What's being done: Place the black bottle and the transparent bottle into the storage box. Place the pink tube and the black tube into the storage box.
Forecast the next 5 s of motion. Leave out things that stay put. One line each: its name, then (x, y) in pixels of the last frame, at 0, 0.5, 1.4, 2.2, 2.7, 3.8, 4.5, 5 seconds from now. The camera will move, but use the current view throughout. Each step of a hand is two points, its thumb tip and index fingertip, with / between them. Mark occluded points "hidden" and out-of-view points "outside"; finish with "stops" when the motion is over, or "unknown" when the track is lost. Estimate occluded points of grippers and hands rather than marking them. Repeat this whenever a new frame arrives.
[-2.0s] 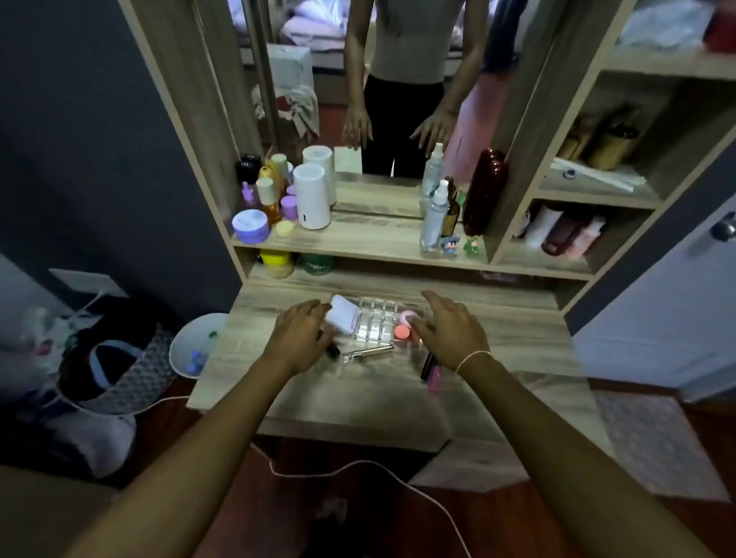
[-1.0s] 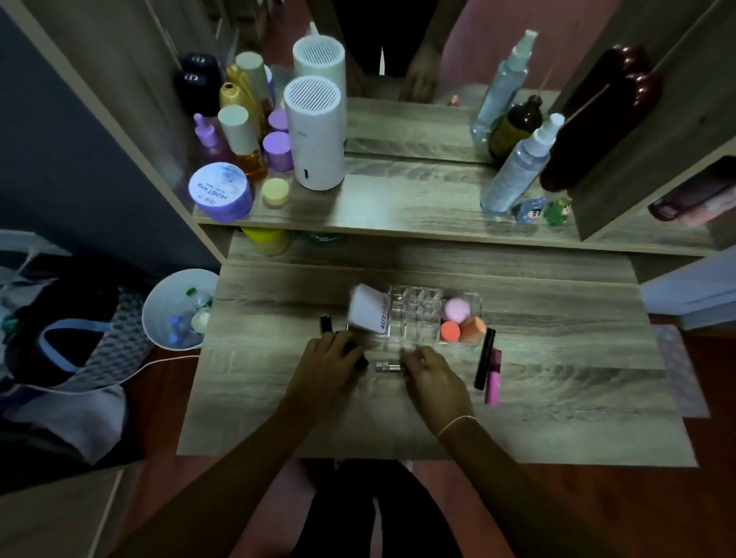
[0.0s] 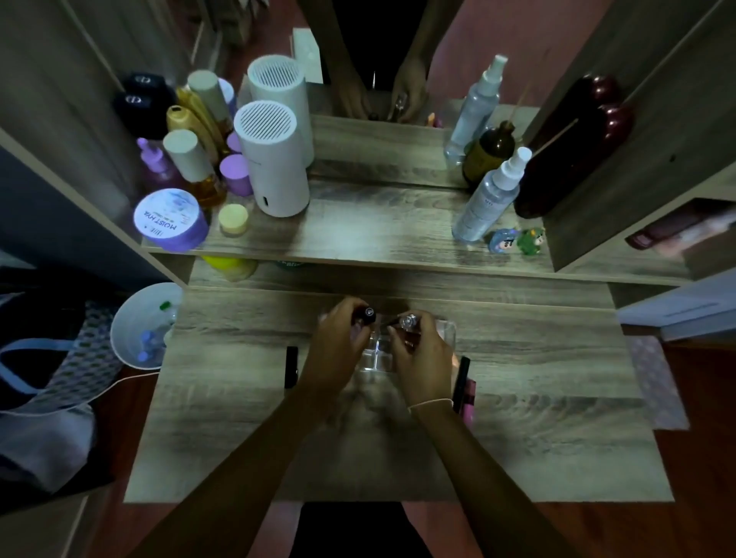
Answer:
pink lip gloss tube: (469, 402) (469, 402) (469, 402) (469, 402) (481, 409) (422, 360) (408, 340) (397, 342)
long slim black tube: (460, 384) (460, 384) (460, 384) (460, 384) (458, 380) (350, 331) (364, 331) (369, 336)
left hand: (373, 325)/(373, 312) (368, 327)/(369, 308) (324, 354)/(316, 327) (446, 422)/(458, 409) (459, 404)/(456, 394) (365, 348)/(358, 340) (372, 347)/(367, 338) (370, 349)/(365, 336)
right hand: (394, 333)/(401, 320) (390, 333)/(399, 314) (394, 376)/(406, 355) (493, 415)/(498, 405) (487, 426)/(503, 406) (399, 372)/(409, 367) (392, 345)/(401, 344) (389, 350)/(393, 343)

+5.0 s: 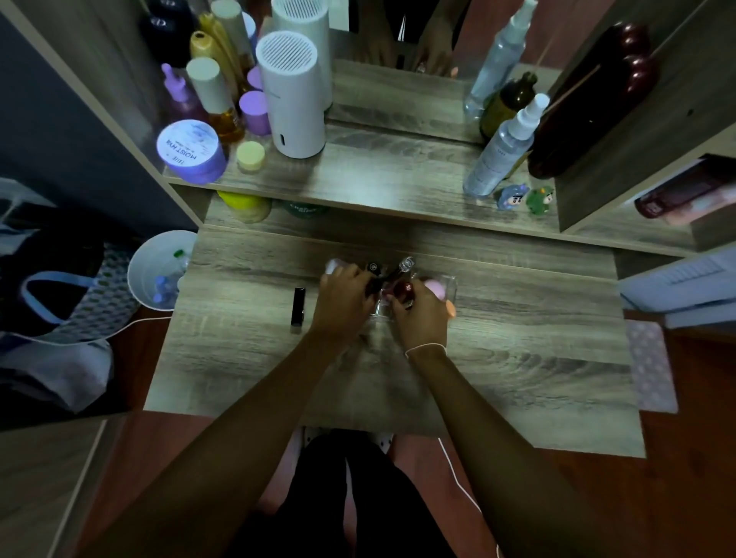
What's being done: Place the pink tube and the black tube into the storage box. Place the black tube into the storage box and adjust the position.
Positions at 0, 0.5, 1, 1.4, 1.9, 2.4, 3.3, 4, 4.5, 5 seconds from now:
short black lipstick tube: (298, 307) (298, 307) (299, 307) (299, 301) (320, 306) (361, 299) (363, 301) stops
left hand: (373, 295)/(370, 283) (373, 294)/(369, 283) (310, 302)/(306, 295) (310, 314)/(292, 296) (335, 318)/(324, 303) (368, 311)/(361, 295) (368, 310)/(370, 302) (365, 315)/(362, 295) (347, 310)/(356, 284) (356, 307)/(367, 264)
right hand: (391, 298)/(396, 291) (394, 300)/(400, 289) (389, 322)/(398, 322) (385, 380)/(396, 355) (389, 376)/(399, 350) (394, 380)/(402, 351) (394, 378)/(400, 350) (394, 376)/(399, 348) (406, 306)/(411, 293) (395, 292)/(400, 291)

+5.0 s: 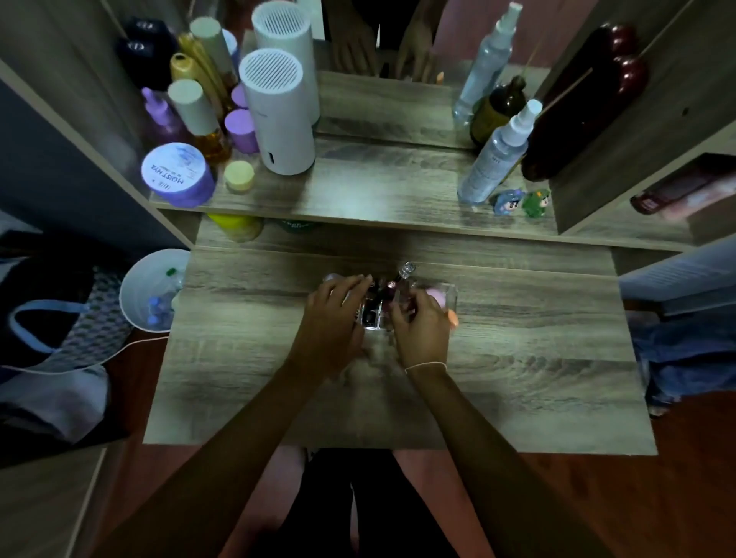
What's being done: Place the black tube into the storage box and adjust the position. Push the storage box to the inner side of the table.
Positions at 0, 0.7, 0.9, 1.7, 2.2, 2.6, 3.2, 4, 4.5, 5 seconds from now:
left hand: (357, 323)/(365, 278) (355, 317)/(370, 274) (357, 320)/(373, 277) (358, 319)/(371, 274) (355, 313)/(362, 269) (342, 312)/(342, 275) (338, 344)/(317, 294) (320, 336)/(293, 290) (330, 344)/(318, 295) (343, 351)/(333, 295)
right hand: (395, 305)/(400, 303) (389, 317)/(396, 309) (390, 311)/(398, 308) (393, 315)/(398, 306) (414, 303)/(410, 294) (401, 285)/(406, 261) (401, 286)/(394, 267) (474, 325)/(483, 298) (414, 336)/(454, 308) (430, 335)/(467, 308)

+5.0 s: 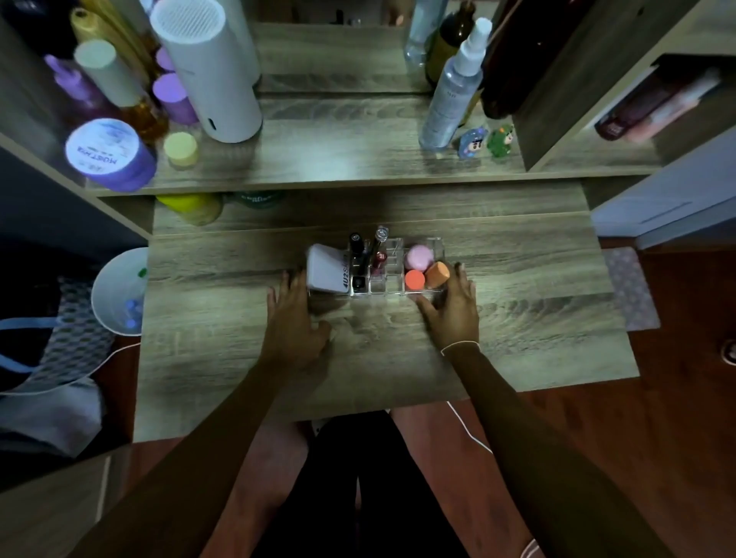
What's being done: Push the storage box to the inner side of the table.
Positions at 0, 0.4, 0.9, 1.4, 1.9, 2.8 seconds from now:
clear acrylic storage box: (377, 269) (408, 265) (451, 258) (490, 251) (511, 244) (516, 242)
left hand: (325, 322)/(307, 267) (356, 320)/(346, 266) (400, 310)/(390, 265) (441, 302)/(428, 259) (460, 297)/(448, 249) (462, 296)/(453, 243)
right hand: (411, 293)/(445, 262) (446, 290)/(474, 265) (488, 284)/(512, 256) (526, 275)/(550, 250) (543, 270)/(564, 248) (551, 268)/(570, 243)

